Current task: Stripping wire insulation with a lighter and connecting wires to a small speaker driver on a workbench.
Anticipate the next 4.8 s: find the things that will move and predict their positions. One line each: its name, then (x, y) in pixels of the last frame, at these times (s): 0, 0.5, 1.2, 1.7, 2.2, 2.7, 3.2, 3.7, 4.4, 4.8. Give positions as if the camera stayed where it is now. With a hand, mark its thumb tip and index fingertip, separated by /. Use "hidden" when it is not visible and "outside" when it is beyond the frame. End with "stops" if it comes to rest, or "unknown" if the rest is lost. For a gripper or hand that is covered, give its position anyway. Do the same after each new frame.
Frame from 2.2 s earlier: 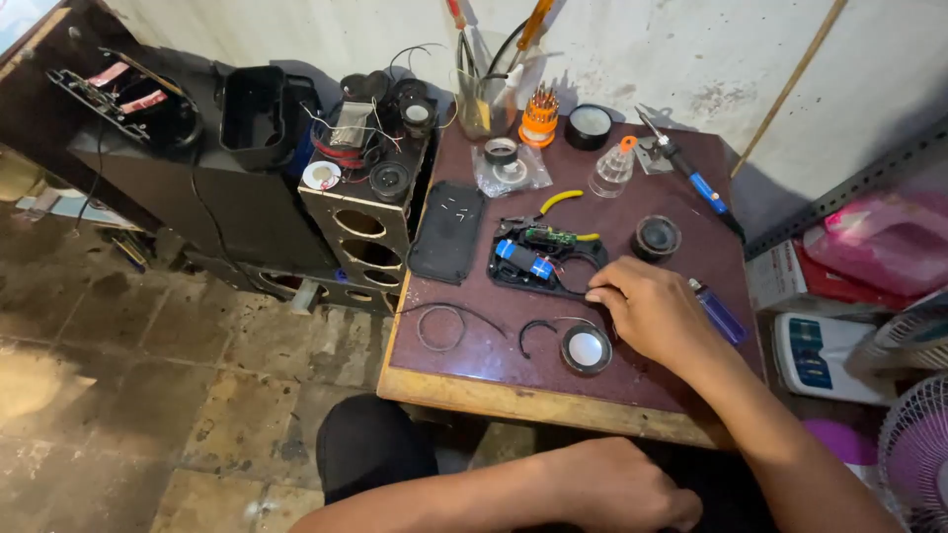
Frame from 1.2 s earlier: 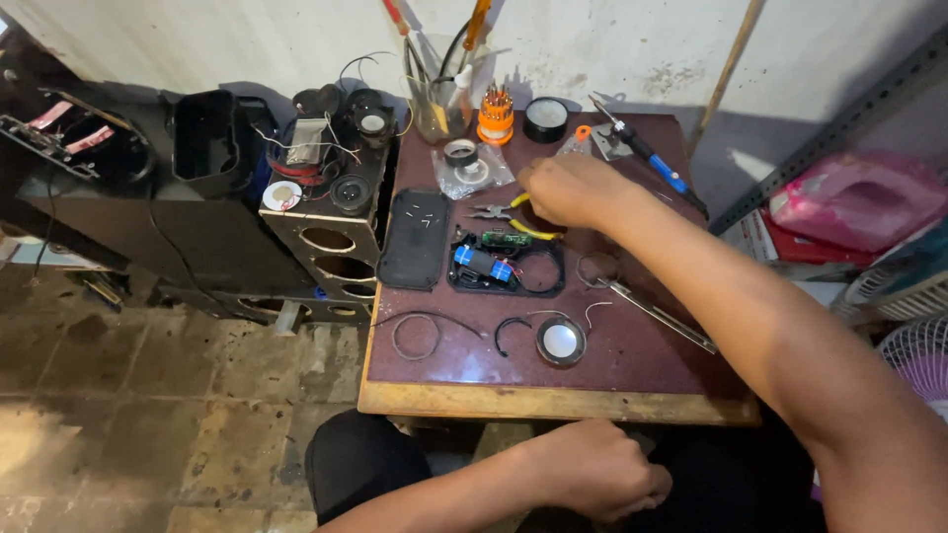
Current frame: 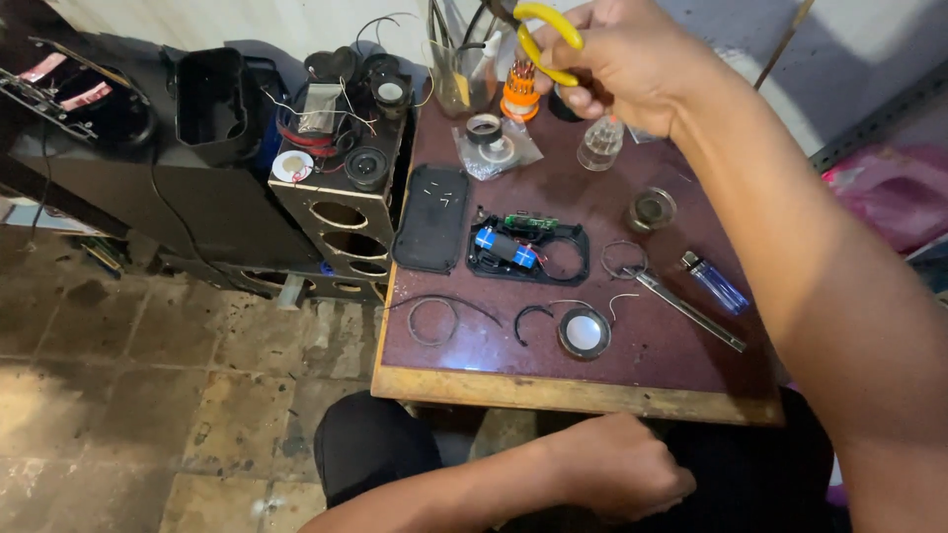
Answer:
yellow-handled pliers: (536, 30) (506, 23) (481, 48) stops
black speaker casing with blue battery and circuit board: (527, 249) (527, 249) (524, 250) (525, 204) (546, 205) stops
small silver-cone speaker driver with white wires: (584, 333) (584, 333) (584, 333) (584, 333) (584, 333) (584, 333) (584, 333) (584, 331) (602, 294) (606, 294)
left hand: (670, 492)/(656, 486) (651, 482)/(661, 483) (651, 475)/(689, 477) (696, 434)/(716, 440) (594, 283)/(600, 281) (596, 292)/(595, 288) (596, 336)/(615, 290) (585, 370)/(619, 275) (593, 329)/(618, 211) (599, 329)/(605, 198)
right hand: (538, 49)/(544, 60) (521, 12)/(509, 29) (552, 306)/(539, 185) (544, 214)/(556, 140) (606, 293)/(603, 266) (625, 282)/(622, 292) (694, 322)/(727, 341) (725, 300)/(699, 286) (667, 241)/(662, 225) (671, 260)/(674, 237)

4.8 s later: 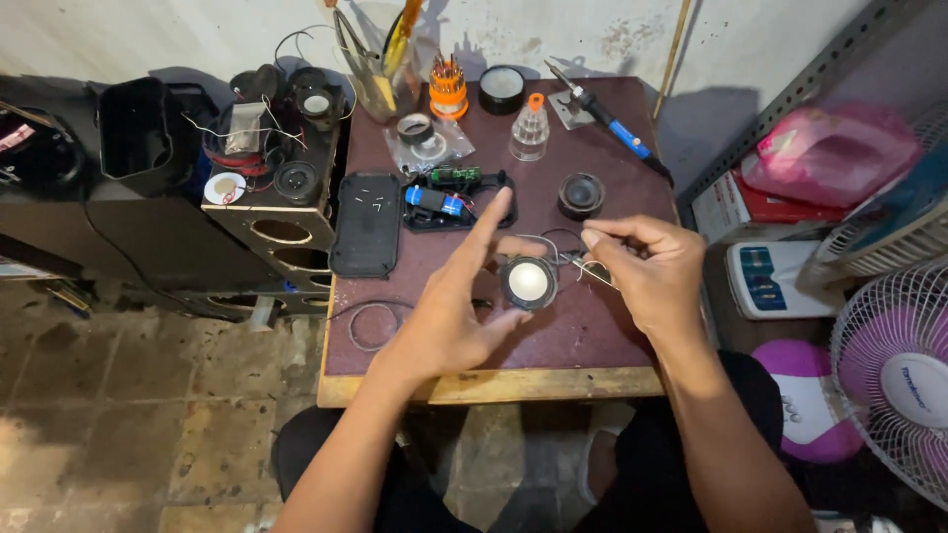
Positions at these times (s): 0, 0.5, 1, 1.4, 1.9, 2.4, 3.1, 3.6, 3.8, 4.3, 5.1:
small silver-cone speaker driver with white wires: (527, 281) (525, 279) (525, 278) (525, 278) (535, 278) (541, 275) (539, 275) (546, 263) (546, 264) (579, 247) (554, 288)
left hand: (521, 317)/(500, 188) (524, 316)/(492, 185) (526, 312)/(485, 182) (528, 310)/(484, 181) (534, 311)/(508, 202) (523, 261)/(525, 247) (508, 256)/(510, 260) (556, 296)/(562, 287) (546, 289)/(551, 293) (564, 325)/(547, 333) (523, 272)/(535, 269)
right hand: (588, 241)/(588, 218) (632, 218)/(619, 211) (658, 219)/(652, 257) (611, 228)/(614, 212) (566, 279)/(535, 259) (557, 290)/(537, 242) (555, 296)/(541, 244) (556, 293)/(564, 229) (551, 294)/(564, 231) (587, 273)/(592, 215) (553, 327)/(560, 255)

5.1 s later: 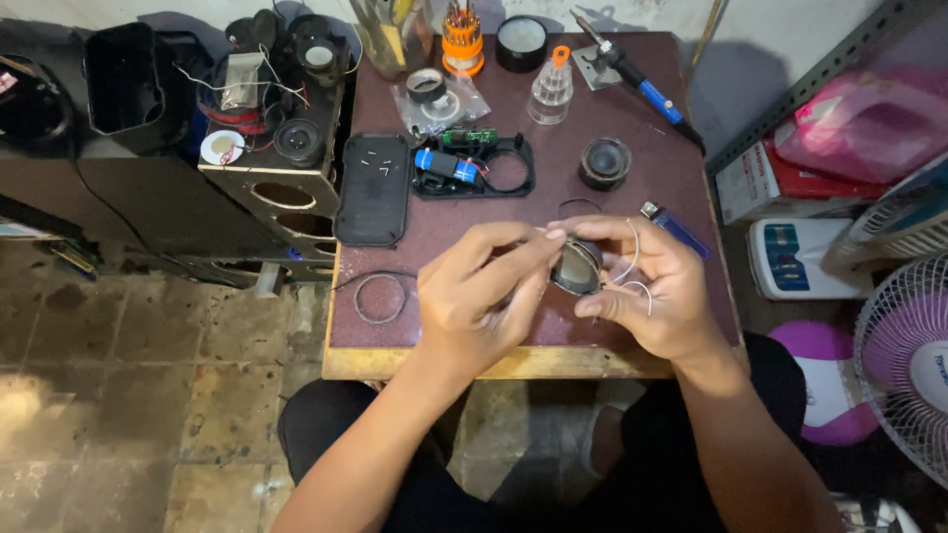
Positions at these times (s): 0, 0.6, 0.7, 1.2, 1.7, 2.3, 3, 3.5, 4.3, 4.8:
small silver-cone speaker driver with white wires: (576, 266) (579, 264) (578, 264) (576, 267) (580, 270) (581, 270) (578, 275) (579, 275) (544, 273) (544, 265)
left hand: (546, 249)/(561, 247) (556, 253)/(560, 251) (554, 250)/(562, 251) (544, 249)/(556, 252) (556, 264)/(562, 264) (556, 258)/(565, 256) (556, 263)/(560, 261) (558, 259)/(562, 261) (536, 256)/(541, 248) (535, 252)/(540, 248)
right hand: (574, 309)/(584, 230) (569, 305)/(581, 230) (569, 307)/(582, 229) (565, 307)/(578, 236) (569, 312)/(582, 240) (573, 307)/(583, 239) (569, 314)/(575, 244) (571, 314)/(578, 244) (599, 274)/(611, 195) (654, 237)/(661, 215)

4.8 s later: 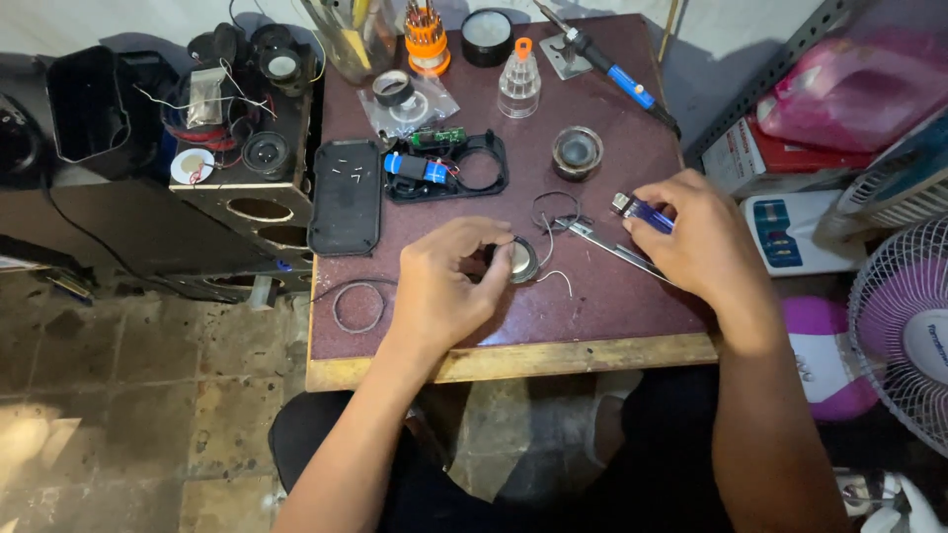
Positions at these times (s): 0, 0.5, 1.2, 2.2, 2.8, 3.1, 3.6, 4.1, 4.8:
small silver-cone speaker driver with white wires: (515, 261) (521, 268) (522, 273) (527, 278) (529, 280) (530, 278) (522, 266) (534, 269) (545, 286)
blue-purple lighter: (650, 218) (612, 245) (580, 257) (584, 259) (581, 260) (581, 261) (595, 245) (600, 268) (600, 269)
left hand: (506, 248)/(510, 244) (515, 256)/(520, 254) (516, 253)/(524, 249) (524, 262)/(532, 254) (527, 263)/(532, 256) (527, 265)/(530, 258) (514, 252)/(519, 249) (522, 253)/(525, 249) (536, 264)/(543, 262)
right hand: (631, 223)/(637, 200) (607, 260)/(592, 187) (572, 272)/(560, 243) (580, 278)/(562, 249) (577, 277)/(560, 251) (576, 280)/(560, 255) (574, 261)/(555, 213) (554, 256)/(531, 228) (563, 291)/(542, 254)

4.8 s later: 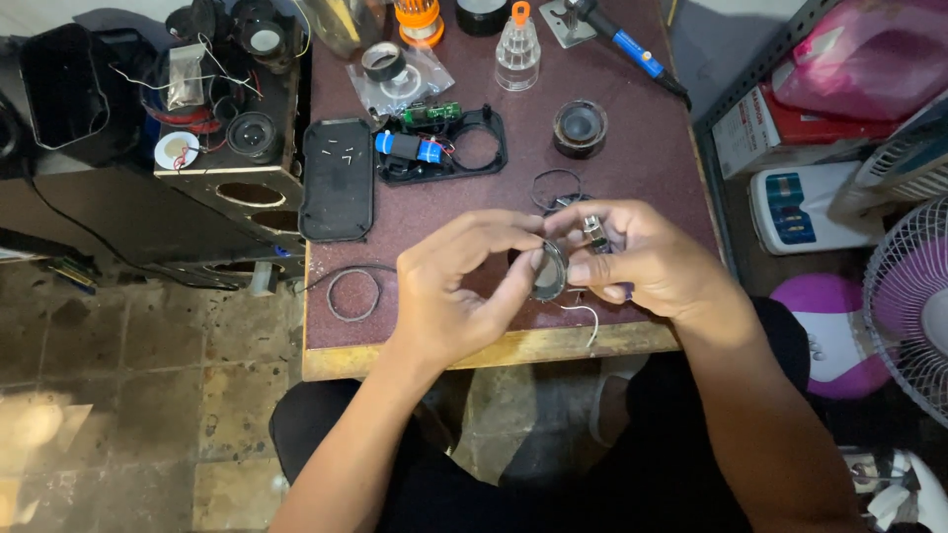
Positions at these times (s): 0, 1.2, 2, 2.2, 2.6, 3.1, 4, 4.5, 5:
small silver-cone speaker driver with white wires: (547, 271) (560, 272) (559, 282) (560, 284) (564, 289) (564, 291) (566, 287) (570, 281) (567, 276)
left hand: (536, 248)/(544, 246) (546, 256)/(551, 254) (557, 266)/(556, 269) (559, 271)/(558, 271) (562, 277)/(562, 273) (561, 280)/(558, 283) (563, 287)/(560, 272) (556, 264)/(561, 249) (551, 268)/(559, 265)
right hand: (566, 275)/(544, 236) (588, 273)/(558, 231) (582, 281)/(549, 238) (588, 285)/(557, 242) (590, 284)/(559, 244) (588, 288)/(556, 247) (599, 280)/(564, 243) (599, 271)/(566, 242) (597, 268)/(567, 239)

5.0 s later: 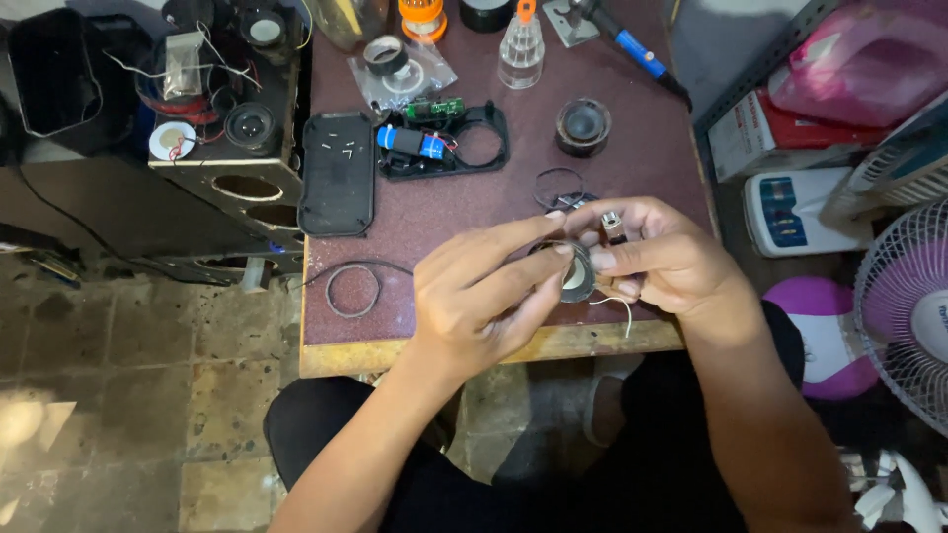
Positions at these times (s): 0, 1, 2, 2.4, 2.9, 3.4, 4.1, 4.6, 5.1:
small silver-cone speaker driver with white wires: (572, 272) (575, 279) (576, 277) (555, 264) (556, 267) (557, 275) (543, 266) (547, 270) (547, 273)
blue-purple lighter: (616, 237) (614, 241) (613, 239) (613, 245) (610, 246) (607, 249) (618, 242) (626, 265) (622, 269)
left hand: (559, 263)/(567, 260) (566, 270)/(570, 265) (565, 264)/(572, 267) (549, 251)/(557, 243) (552, 255)/(554, 248) (555, 261)/(554, 255) (531, 249)/(537, 241) (542, 250)/(547, 247) (543, 252)/(546, 249)
right hand: (600, 265)/(569, 237) (597, 271)/(567, 240) (600, 265)/(566, 235) (581, 254)/(555, 232) (576, 253)/(553, 233) (580, 260)/(555, 237) (609, 211)/(560, 192) (596, 235)/(586, 233) (588, 240)/(589, 244)

